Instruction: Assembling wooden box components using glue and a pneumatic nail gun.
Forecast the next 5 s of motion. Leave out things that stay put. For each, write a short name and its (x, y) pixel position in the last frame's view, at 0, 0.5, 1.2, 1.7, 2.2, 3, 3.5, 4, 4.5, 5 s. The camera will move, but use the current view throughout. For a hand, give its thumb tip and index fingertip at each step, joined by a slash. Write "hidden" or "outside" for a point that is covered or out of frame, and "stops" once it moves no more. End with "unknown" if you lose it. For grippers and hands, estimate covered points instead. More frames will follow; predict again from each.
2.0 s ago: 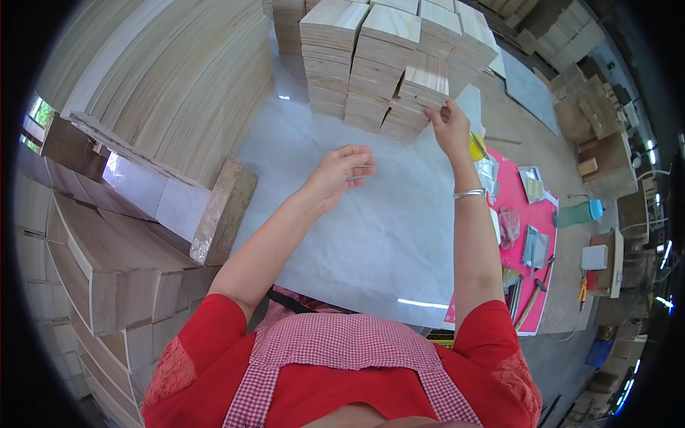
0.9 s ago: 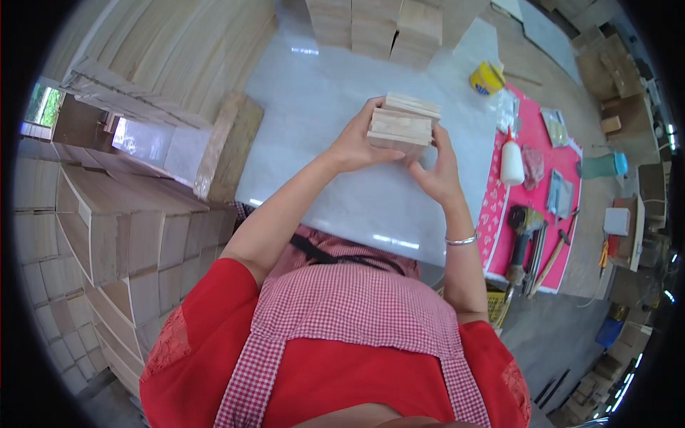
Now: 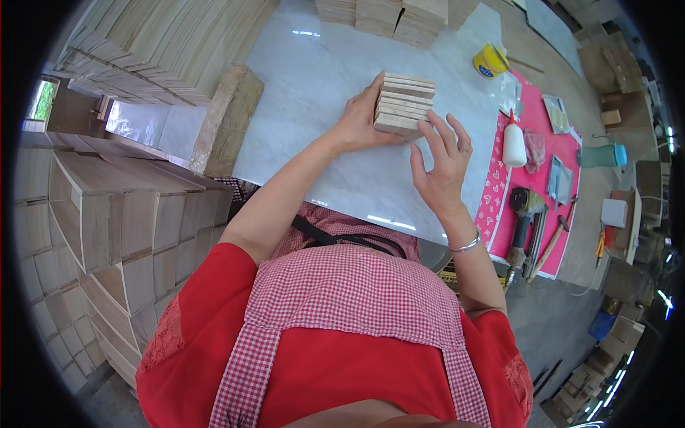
stack of small wooden panels: (405, 105) (404, 106) (402, 117) (402, 121) (390, 119) (396, 123) (396, 125) (409, 123) stops
small wooden panel: (427, 7) (427, 7) (427, 7) (434, 7) (418, 74) hidden hidden hidden hidden hidden
white glue bottle with red nozzle: (514, 143) (514, 143) (514, 143) (514, 143) (514, 143) (514, 143) (514, 143) (521, 144) (474, 127) (458, 113)
left hand: (399, 142)/(385, 72) (398, 141)/(381, 73) (395, 144)/(386, 91) (395, 148)/(389, 100) (383, 150)/(378, 99) (397, 156)/(376, 87) (396, 154)/(386, 101) (406, 154)/(393, 103) stops
right hand: (417, 149)/(422, 123) (405, 137)/(422, 110) (428, 69)/(448, 53) (438, 22)/(457, 8) (432, 90)/(433, 82) (389, 156)/(419, 100) (420, 158)/(445, 113) (522, 141)/(529, 148) (483, 131)/(500, 119) (458, 118)/(490, 97)

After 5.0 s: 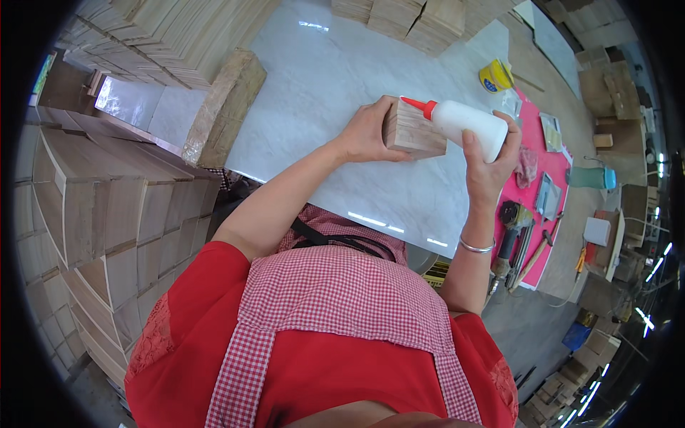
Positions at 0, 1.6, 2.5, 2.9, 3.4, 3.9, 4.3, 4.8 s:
white glue bottle with red nozzle: (466, 126) (484, 143) (475, 145) (482, 149) (470, 147) (504, 165) (465, 151) (495, 166)
right hand: (464, 131)/(497, 114) (489, 145)/(514, 136) (480, 148)/(505, 137) (484, 151)/(510, 140) (471, 151)/(500, 138) (503, 165)/(530, 158) (469, 154)/(499, 141) (500, 166)/(524, 158)

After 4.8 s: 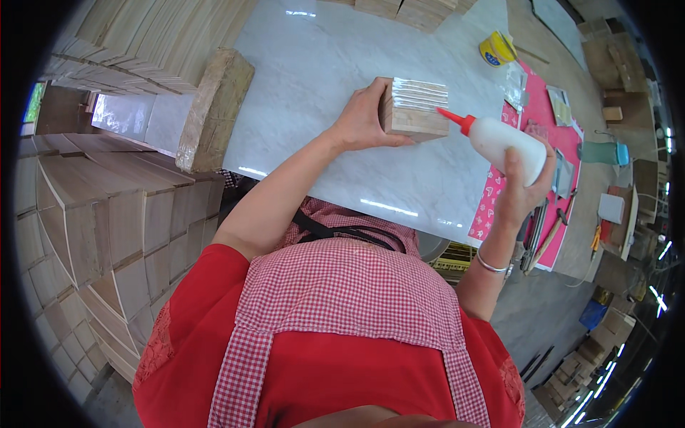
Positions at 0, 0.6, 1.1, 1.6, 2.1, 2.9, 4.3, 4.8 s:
stack of small wooden panels: (415, 109) (416, 110) (416, 107) (414, 109) (415, 109) (414, 109) (414, 101) (497, 71)
white glue bottle with red nozzle: (503, 146) (508, 154) (472, 143) (498, 158) (493, 157) (496, 167) (522, 135) (522, 135)
left hand: (409, 142)/(397, 88) (410, 144)/(398, 88) (410, 143)/(398, 89) (409, 143)/(396, 88) (410, 143)/(397, 88) (408, 144)/(396, 88) (410, 134)/(401, 82) (490, 89)/(483, 47)
right hand: (508, 145)/(534, 136) (512, 152)/(538, 142) (475, 146)/(505, 130) (503, 160)/(530, 148) (493, 159)/(525, 145) (501, 169)/(527, 155) (479, 126)/(513, 108) (482, 90)/(498, 86)

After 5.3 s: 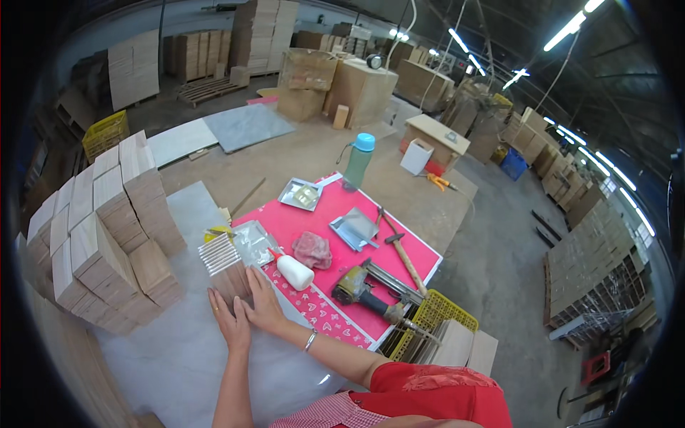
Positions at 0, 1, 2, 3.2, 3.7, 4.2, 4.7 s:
small wooden panel: (232, 285) (263, 346) (279, 347) (290, 373) (294, 374) (274, 365) (252, 384)
long wooden board: hidden hidden hidden (197, 421) (194, 423) outside outside
left hand: (235, 300)/(215, 290) (261, 368)/(254, 345) unknown
right hand: (240, 300)/(251, 267) (267, 374)/(259, 324) (284, 373)/(270, 329) (298, 395)/(274, 350) (300, 396)/(280, 352) (277, 383)/(275, 367) (262, 402)/(246, 371)

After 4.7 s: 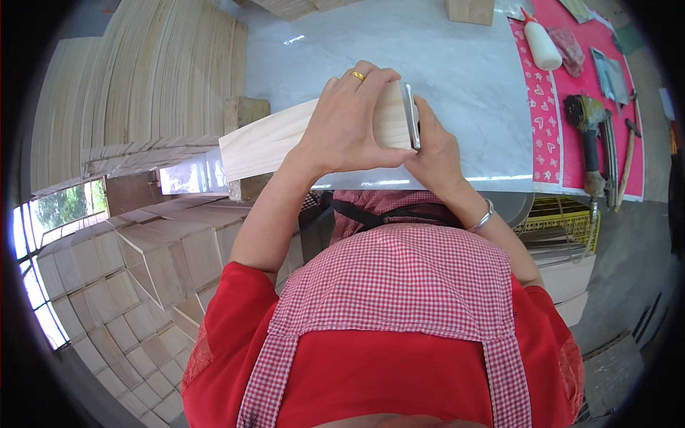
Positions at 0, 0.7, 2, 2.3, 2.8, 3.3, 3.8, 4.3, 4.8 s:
small wooden panel: (412, 116) (413, 120) (413, 120) (413, 117) (414, 117) (428, 111) hidden hidden hidden
long wooden board: (316, 131) (318, 126) (323, 128) (322, 129) (322, 132) (333, 125) (321, 128) (321, 122) (323, 118)
pneumatic nail gun: (591, 136) (591, 136) (591, 136) (591, 136) (591, 136) (591, 136) (590, 128) (590, 104) (534, 116)
left hand: (402, 150)/(396, 79) (406, 150)/(401, 80) (403, 150)/(399, 83) (400, 149)/(399, 83) (399, 148)/(396, 84) (414, 142)/(411, 76) (410, 145)/(402, 81) (421, 138)/(412, 76) (427, 137)/(417, 76)
right hand: (404, 142)/(418, 97) (401, 141)/(415, 97) (399, 159)/(413, 92) (413, 181)/(412, 139) (413, 157)/(414, 137) (426, 167)/(428, 155) (583, 146)/(603, 134) (584, 135)/(592, 128) (535, 165)/(533, 119)

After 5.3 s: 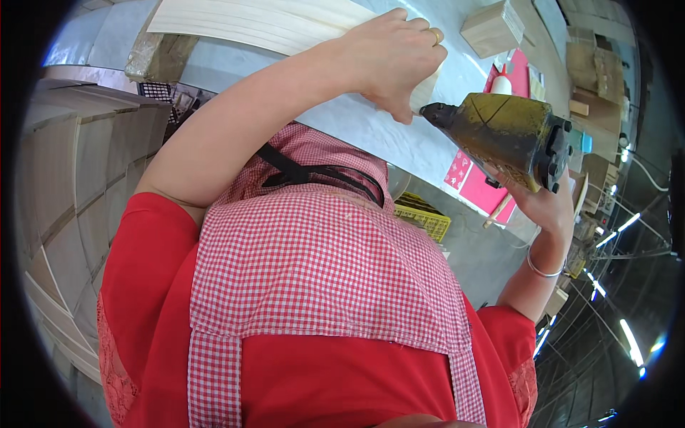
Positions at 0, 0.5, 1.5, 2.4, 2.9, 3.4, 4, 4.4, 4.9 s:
long wooden board: (300, 26) (298, 28) (301, 28) (335, 14) (343, 44) stops
pneumatic nail gun: (503, 142) (528, 105) (541, 149) (496, 168) (555, 213) (545, 226) (520, 189) stops
strip of nails: hidden hidden hidden hidden hidden hidden hidden (513, 147) (480, 162)
left hand: (399, 107)/(427, 56) (402, 108)/(411, 54) (369, 57)/(349, 19) (373, 27)/(379, 23) (508, 190)/(512, 185) (481, 196)/(486, 171) (430, 211)/(419, 206) (434, 219)/(419, 204) (439, 224)/(423, 206)
right hand: (494, 175)/(505, 142) (508, 132)/(520, 107) (524, 171)/(535, 155) (474, 177)/(497, 172) (525, 201)/(519, 202) (513, 218)/(503, 219) (513, 178)/(507, 183) (507, 156)/(508, 155) (478, 167)/(484, 161)

